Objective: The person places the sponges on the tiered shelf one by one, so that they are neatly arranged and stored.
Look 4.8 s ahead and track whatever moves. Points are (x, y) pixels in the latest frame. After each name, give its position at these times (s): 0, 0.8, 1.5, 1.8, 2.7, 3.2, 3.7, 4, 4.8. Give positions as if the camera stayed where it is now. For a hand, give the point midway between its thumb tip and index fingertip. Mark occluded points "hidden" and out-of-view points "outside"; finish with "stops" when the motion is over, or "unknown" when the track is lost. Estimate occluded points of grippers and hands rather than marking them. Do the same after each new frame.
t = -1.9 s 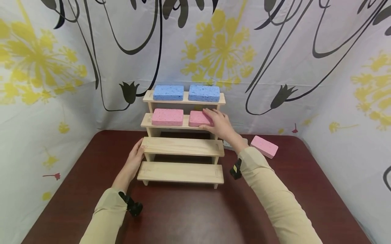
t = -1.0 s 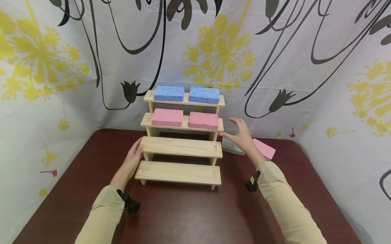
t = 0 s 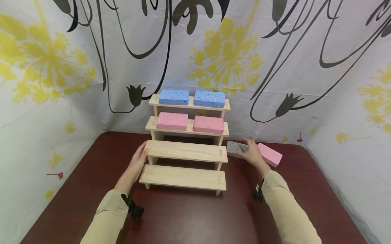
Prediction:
gray speckled sponge: (238, 149) (237, 149) (240, 147) (243, 141) (245, 127) (232, 123) (214, 124) (202, 126) (172, 141)
right hand: (243, 145) (240, 149) (244, 147) (248, 143) (250, 129) (236, 124) (218, 125) (205, 127) (176, 142)

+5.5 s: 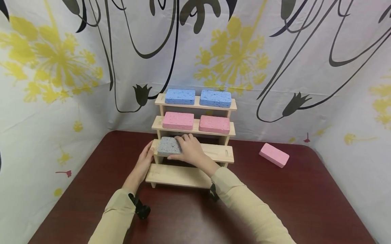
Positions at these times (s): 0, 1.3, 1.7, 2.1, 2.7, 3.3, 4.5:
right hand: (176, 148) (175, 147) (181, 146) (193, 148) (212, 150) (240, 148) (275, 153)

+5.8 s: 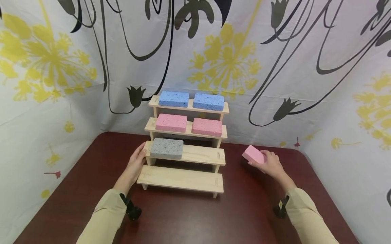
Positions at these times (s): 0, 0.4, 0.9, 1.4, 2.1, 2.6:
light pink sponge: (255, 156) (250, 153) (234, 152) (214, 152) (202, 152) (202, 151)
right hand: (260, 158) (253, 155) (236, 156) (217, 154) (204, 153) (204, 153)

